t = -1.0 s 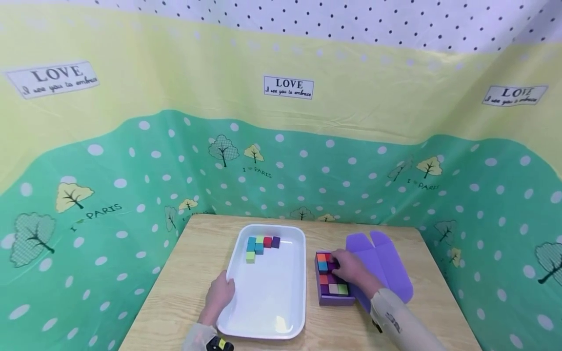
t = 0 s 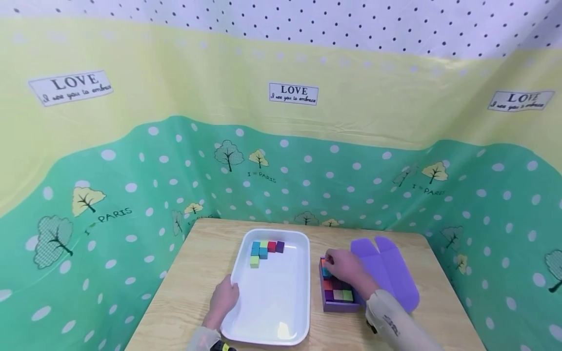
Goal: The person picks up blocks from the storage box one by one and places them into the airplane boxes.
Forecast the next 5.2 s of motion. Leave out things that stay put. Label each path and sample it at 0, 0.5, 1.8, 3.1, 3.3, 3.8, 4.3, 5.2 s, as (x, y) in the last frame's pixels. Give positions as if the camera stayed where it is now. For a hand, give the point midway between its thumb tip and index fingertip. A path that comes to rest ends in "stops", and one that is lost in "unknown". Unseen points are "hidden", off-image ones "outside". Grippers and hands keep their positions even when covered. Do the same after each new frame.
dark purple block: (280, 247) (280, 247) (279, 247) (346, 260) (346, 264) (347, 269) stops
right hand: (323, 266) (285, 253) (277, 250) (340, 263) (343, 267) (343, 273) (342, 275) (342, 278)

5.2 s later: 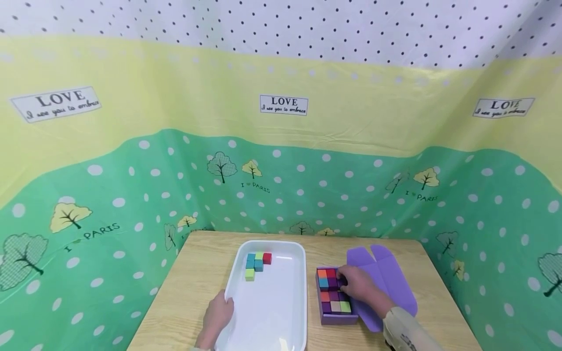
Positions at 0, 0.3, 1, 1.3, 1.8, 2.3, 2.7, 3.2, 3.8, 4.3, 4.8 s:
red block: (267, 258) (267, 258) (267, 258) (267, 258) (267, 258) (267, 258) (273, 261) (281, 264) (292, 269) (318, 274) (327, 277)
right hand: (338, 287) (337, 288) (278, 276) (258, 275) (251, 275) (253, 272) (259, 268) (268, 270) (290, 271) (314, 278) (325, 284)

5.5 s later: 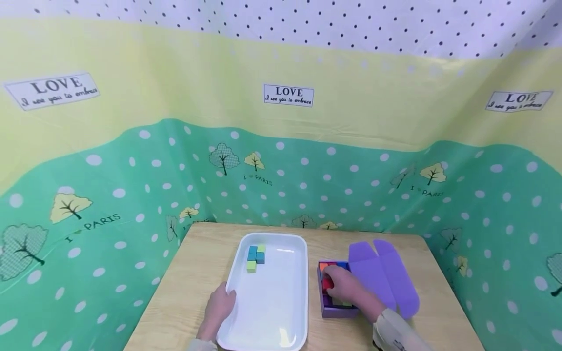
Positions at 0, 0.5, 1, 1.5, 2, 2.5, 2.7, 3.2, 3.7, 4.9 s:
light green block: (251, 266) (251, 266) (251, 266) (251, 266) (251, 266) (251, 266) (251, 266) hidden hidden (320, 272)
right hand: (323, 289) (322, 289) (322, 291) (305, 289) (261, 292) (243, 289) (239, 287) (245, 278) (248, 275) (316, 274)

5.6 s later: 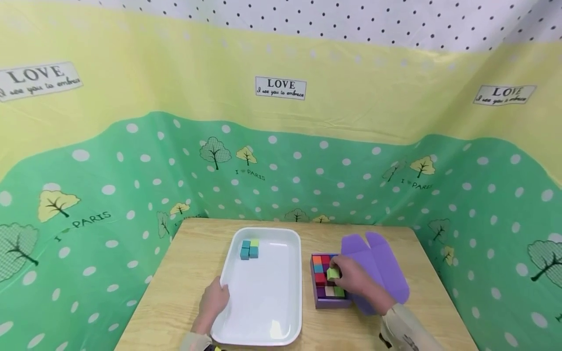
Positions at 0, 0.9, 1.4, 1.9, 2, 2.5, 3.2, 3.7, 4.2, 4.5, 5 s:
teal block: (254, 253) (254, 253) (254, 253) (254, 253) (254, 253) (254, 253) (250, 255) (247, 256) (250, 263) (261, 264) (307, 264)
right hand: (329, 277) (326, 284) (325, 286) (323, 286) (321, 285) (294, 281) (245, 265) (243, 267) (246, 266) (256, 266) (303, 267)

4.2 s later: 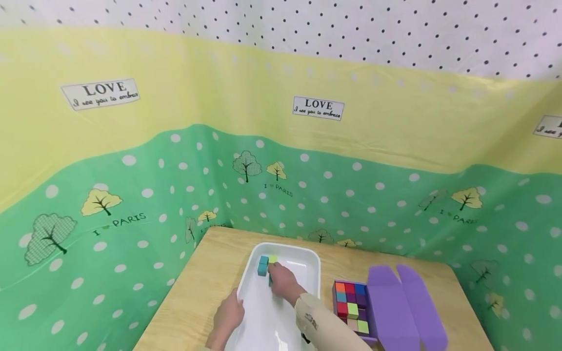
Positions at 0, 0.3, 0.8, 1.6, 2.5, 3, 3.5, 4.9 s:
teal block: (271, 279) (283, 281) (332, 289) (368, 301) (365, 308) stops
right hand: (267, 282) (278, 283) (327, 291) (366, 305) (362, 309) (361, 313) (359, 313) (259, 280)

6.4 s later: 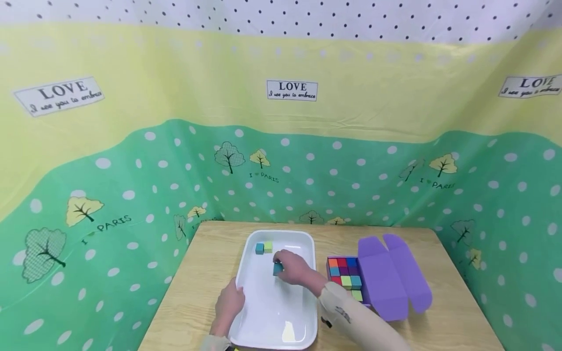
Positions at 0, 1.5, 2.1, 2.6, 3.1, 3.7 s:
teal block: (278, 269) (341, 289) (339, 290) (339, 290) (338, 291) hidden
right hand: (272, 270) (336, 292) (335, 294) (335, 297) (335, 297) (316, 285)

